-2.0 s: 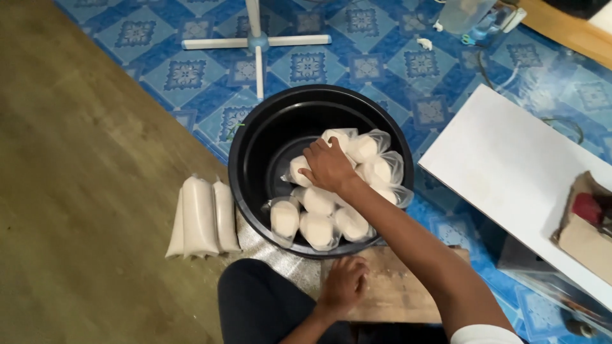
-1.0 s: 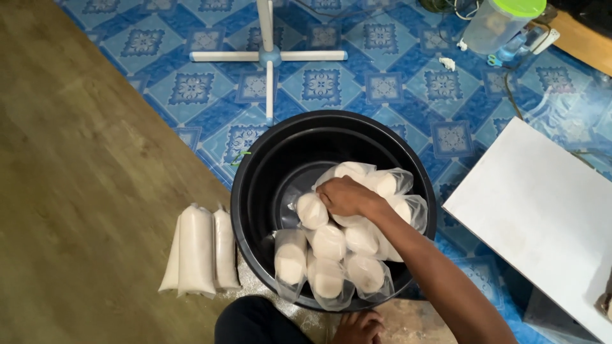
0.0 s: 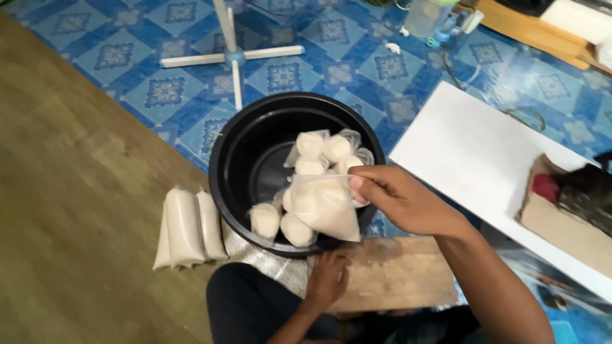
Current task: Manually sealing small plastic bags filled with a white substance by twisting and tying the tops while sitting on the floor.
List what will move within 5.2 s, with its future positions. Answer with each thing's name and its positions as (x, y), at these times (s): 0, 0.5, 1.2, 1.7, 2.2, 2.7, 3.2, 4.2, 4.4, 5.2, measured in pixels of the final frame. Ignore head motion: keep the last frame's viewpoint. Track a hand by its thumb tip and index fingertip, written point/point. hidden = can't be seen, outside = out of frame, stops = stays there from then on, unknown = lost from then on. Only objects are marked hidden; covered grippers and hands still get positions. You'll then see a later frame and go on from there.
clear plastic bag of white granules: (325, 205) (413, 278) (410, 267) (404, 260) (408, 265) (412, 272) (405, 270) (411, 262) (409, 261) (405, 265)
left hand: (345, 272)/(350, 265) (339, 273)/(344, 272) (418, 306)/(408, 235) (406, 290)/(402, 238) (410, 292)/(405, 238) (417, 304)/(411, 239) (407, 298)/(407, 247) (403, 285)/(397, 242) (400, 280)/(396, 244) (392, 292)/(401, 244)
right hand: (355, 180)/(366, 205) (436, 249)/(442, 275) (434, 243)/(425, 252) (441, 267)/(452, 245) (436, 280)/(437, 282) (433, 292)/(438, 288) (463, 306)/(475, 267) (417, 297)/(402, 230) (421, 293)/(401, 231) (431, 281)/(397, 234)

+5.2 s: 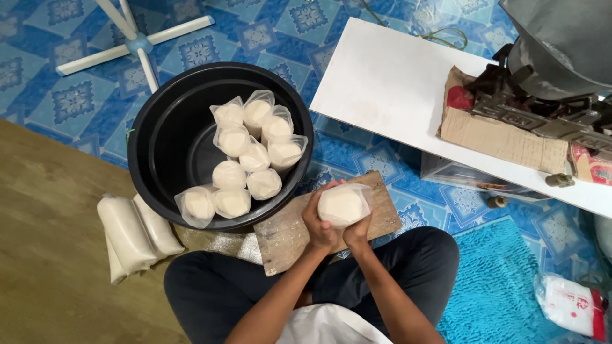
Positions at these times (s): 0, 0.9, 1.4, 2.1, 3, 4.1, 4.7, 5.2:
left hand: (326, 232)/(336, 186) (324, 221)/(335, 184) (345, 204)/(337, 197) (339, 198)/(337, 199) (350, 224)/(340, 192) (327, 201)/(330, 200) (319, 204)/(326, 201) (325, 205)/(330, 204)
right hand: (373, 212)/(340, 179) (391, 220)/(359, 167) (362, 201)/(354, 183) (361, 201)/(363, 196) (370, 189)/(370, 191) (357, 198)/(362, 197) (353, 202)/(358, 199) (354, 203)/(359, 199)

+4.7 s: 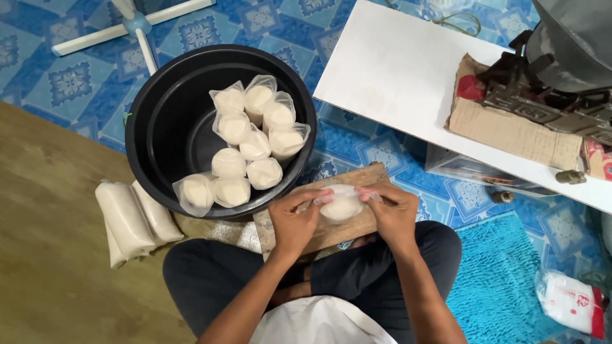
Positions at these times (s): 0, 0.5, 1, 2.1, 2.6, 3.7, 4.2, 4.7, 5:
left hand: (323, 195)/(330, 193) (329, 197)/(333, 196) (330, 197)/(335, 192) (346, 208)/(326, 197) (334, 192)/(313, 203) (354, 209)/(350, 193) (355, 207)/(350, 194) (359, 215)/(340, 177) (339, 214)/(340, 184)
right hand: (358, 194)/(362, 191) (358, 196)/(364, 191) (361, 193)/(367, 188) (363, 196)/(362, 190) (351, 209)/(355, 200) (367, 191)/(377, 198) (375, 189)/(380, 197) (367, 213)/(365, 183) (349, 227)/(354, 160)

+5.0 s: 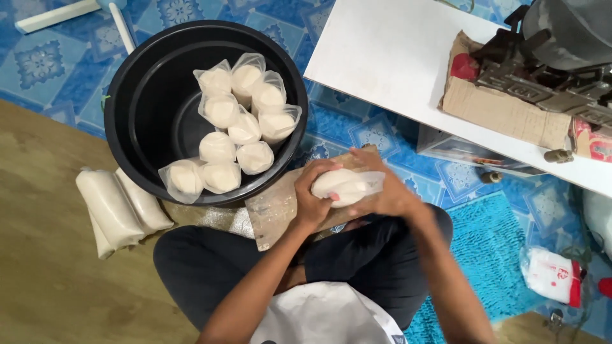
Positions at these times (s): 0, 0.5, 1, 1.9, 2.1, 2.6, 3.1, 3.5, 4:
left hand: (341, 202)/(339, 169) (377, 207)/(313, 167) (338, 219)/(341, 168) (345, 209)/(341, 168) (354, 213)/(346, 164) (352, 200)/(344, 172) (350, 202)/(345, 167) (346, 204)/(341, 180) (347, 199)/(339, 181)
right hand: (349, 213)/(353, 144) (318, 212)/(341, 174) (332, 222)/(332, 158) (376, 212)/(373, 158) (359, 184)/(370, 173) (363, 215)/(353, 146) (374, 198)/(371, 184) (374, 173)/(378, 185) (377, 171)/(384, 183)

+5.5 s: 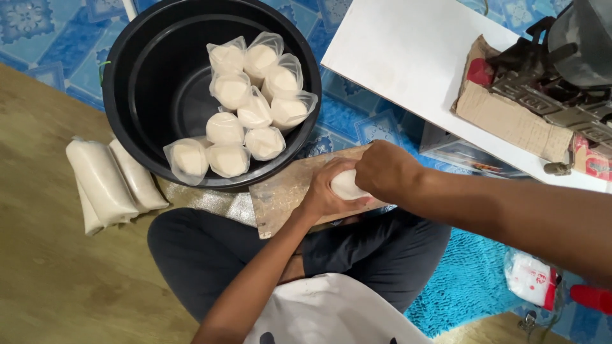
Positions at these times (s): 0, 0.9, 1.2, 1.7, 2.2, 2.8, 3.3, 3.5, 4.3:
clear plastic bag of white granules: (349, 184) (365, 188) (370, 188) (373, 188) (362, 191) (348, 192) (354, 186) (360, 188) (353, 180)
left hand: (373, 203)/(361, 168) (368, 203)/(369, 167) (366, 188)/(364, 176) (365, 195)/(363, 165) (349, 193)/(336, 182) (344, 187)/(329, 185) (339, 181)/(332, 183) (342, 193)/(338, 176) (334, 197)/(329, 182)
right hand: (377, 169)/(383, 183) (386, 220)/(390, 164) (386, 181)/(397, 178) (384, 179)/(402, 178) (380, 175)/(396, 177) (348, 207)/(362, 170) (368, 181)/(379, 188) (377, 183)/(387, 187) (368, 182)/(378, 192)

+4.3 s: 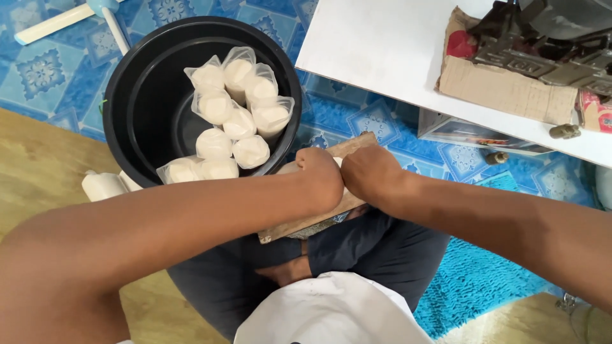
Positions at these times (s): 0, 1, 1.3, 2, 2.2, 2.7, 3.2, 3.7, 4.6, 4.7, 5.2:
clear plastic bag of white granules: (340, 170) (335, 181) (334, 186) (331, 203) (333, 205) (335, 201) (354, 177) (406, 163) (332, 184) (339, 176) (347, 189)
left hand: (329, 189)/(324, 175) (316, 176)/(311, 185) (317, 188)/(305, 191) (323, 203)/(310, 220) (323, 206)/(315, 219) (323, 199)/(318, 206) (350, 167)/(336, 166) (338, 193)/(344, 180) (301, 199)/(298, 199) (321, 175)/(311, 186) (341, 184)/(333, 190)
right hand: (347, 171)/(359, 180) (368, 175)/(364, 177) (363, 185)/(364, 194) (353, 206)/(355, 221) (348, 207)/(357, 221) (353, 207)/(363, 214) (357, 195)/(357, 195) (367, 176)/(371, 178) (358, 195)/(368, 188) (356, 172)/(371, 175) (369, 190)/(368, 203)

